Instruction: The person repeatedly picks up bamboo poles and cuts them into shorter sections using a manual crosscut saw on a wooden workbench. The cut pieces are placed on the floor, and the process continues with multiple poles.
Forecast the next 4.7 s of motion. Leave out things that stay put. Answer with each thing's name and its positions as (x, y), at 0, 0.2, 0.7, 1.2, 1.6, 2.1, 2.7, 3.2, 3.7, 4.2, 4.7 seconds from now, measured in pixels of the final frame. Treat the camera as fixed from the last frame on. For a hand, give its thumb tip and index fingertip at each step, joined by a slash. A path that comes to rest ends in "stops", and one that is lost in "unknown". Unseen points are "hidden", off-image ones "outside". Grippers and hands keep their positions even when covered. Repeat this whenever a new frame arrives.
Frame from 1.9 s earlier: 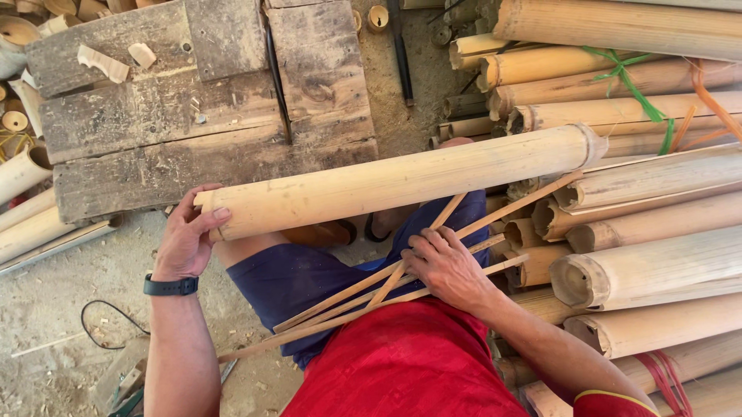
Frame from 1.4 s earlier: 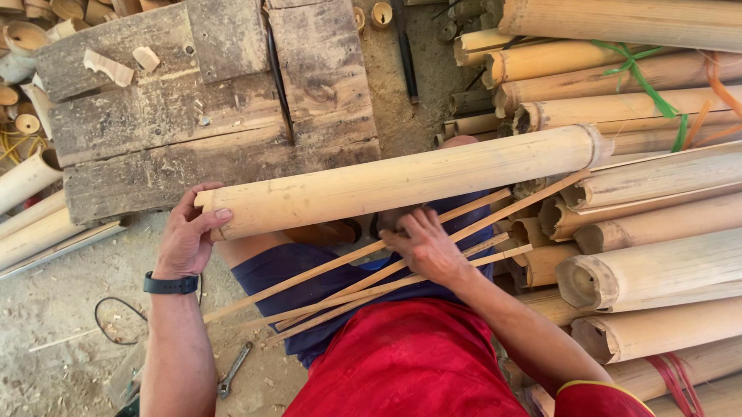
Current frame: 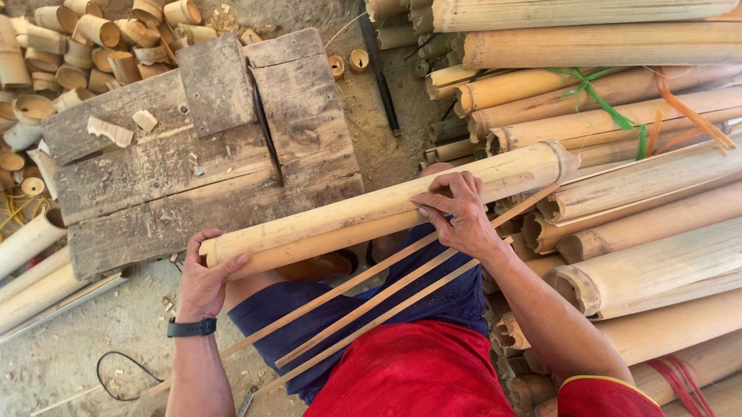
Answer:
thick pale yellow bamboo pole: (388, 210) (389, 209) (427, 143) (421, 113) (419, 108) (416, 103) (417, 100) (420, 98) (434, 107) (448, 171) (374, 198)
thin bamboo measuring strip: (388, 206) (389, 206) (421, 127) (418, 96) hidden hidden hidden hidden hidden (444, 150) (355, 176)
small jagged bamboo offcut: hidden hidden hidden hidden hidden hidden hidden (258, 149) (244, 156) (244, 155) hidden
left hand: (243, 259)/(218, 231) (247, 249)/(222, 228) (366, 196)/(354, 167) (367, 144)/(353, 107) (354, 140)/(347, 110) (352, 134)/(339, 100) (359, 132)/(341, 96) (376, 142)/(347, 99) (365, 141)/(337, 104) (231, 144)/(230, 146) (225, 221)/(197, 198)
right hand: (421, 212)/(413, 198) (423, 225)/(418, 194) (445, 165)/(432, 119) (451, 136)/(432, 85) (449, 136)/(442, 78) (447, 132)/(446, 76) (455, 123)/(457, 75) (443, 102)/(459, 69) (467, 132)/(459, 76) (473, 192)/(458, 139) (407, 215)/(410, 157)

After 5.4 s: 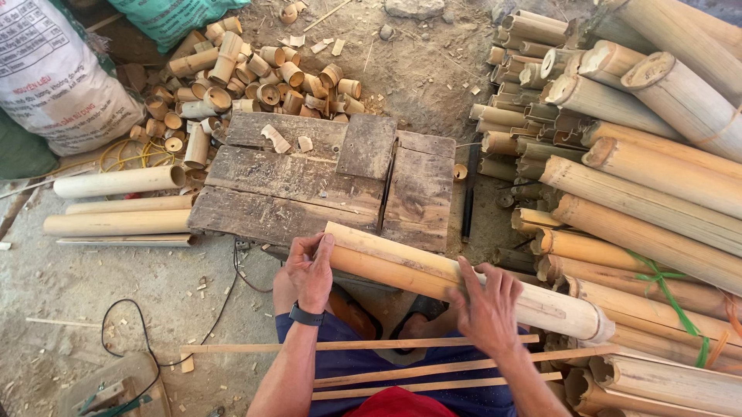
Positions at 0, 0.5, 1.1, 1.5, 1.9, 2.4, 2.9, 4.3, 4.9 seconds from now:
thick pale yellow bamboo pole: (466, 284) (480, 283) (529, 205) (491, 241) (477, 234) (465, 223) (465, 216) (469, 208) (476, 206)
thin bamboo measuring strip: (464, 275) (474, 280) (491, 251) (502, 233) (488, 221) (487, 213) (487, 205) (495, 196) (512, 196)
left hand: (328, 240)/(323, 240) (347, 254)/(343, 253) (499, 248)/(481, 202) (450, 211)/(443, 210) (374, 242)/(366, 206) (358, 225)/(353, 185) (370, 204)/(354, 180) (359, 171)/(356, 177) (366, 171)/(361, 179)
right hand: (452, 293)/(461, 270) (492, 280)/(476, 281) (553, 263)/(543, 216) (485, 276)/(508, 221) (477, 260)/(481, 218) (470, 249)/(474, 207) (472, 245)/(476, 201) (487, 235)/(496, 200) (485, 235)/(501, 199)

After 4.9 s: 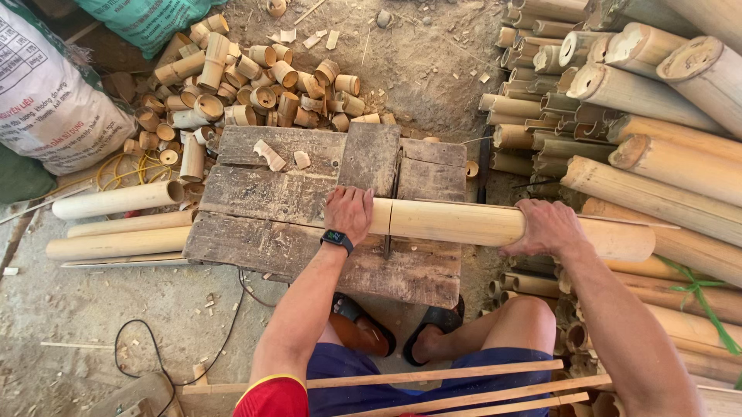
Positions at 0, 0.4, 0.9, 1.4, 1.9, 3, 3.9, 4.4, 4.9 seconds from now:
thick pale yellow bamboo pole: (493, 226) (492, 232) (527, 257) (504, 294) (180, 189) hidden hidden hidden hidden
thin bamboo measuring strip: (533, 212) (541, 220) (523, 242) (504, 266) (475, 225) (600, 376) outside (735, 332) (606, 313)
bunch of thin bamboo strips: (429, 400) (429, 400) (429, 400) (429, 400) (429, 400) (479, 387) (506, 414) stops
short bamboo end section with node: hidden (357, 214) (353, 232) (228, 112) hidden hidden hidden hidden hidden
whitish bamboo pole with jagged end: hidden hidden hidden hidden hidden outside outside outside (578, 313)
left hand: (370, 192)/(365, 198) (369, 198)/(365, 200) (357, 243)/(360, 209) (367, 269)/(391, 240) (235, 286)/(207, 277) outside/(424, 341) (451, 359)/(451, 304) (501, 413)/(499, 332) (477, 264)/(473, 248)
right hand: (503, 257)/(520, 214) (499, 256)/(522, 229) (515, 256)/(540, 253) (480, 281)/(501, 251) (487, 255)/(519, 265) (569, 350)/(579, 349) (693, 396)/(723, 354) (694, 369)/(729, 312) (593, 313)/(600, 287)

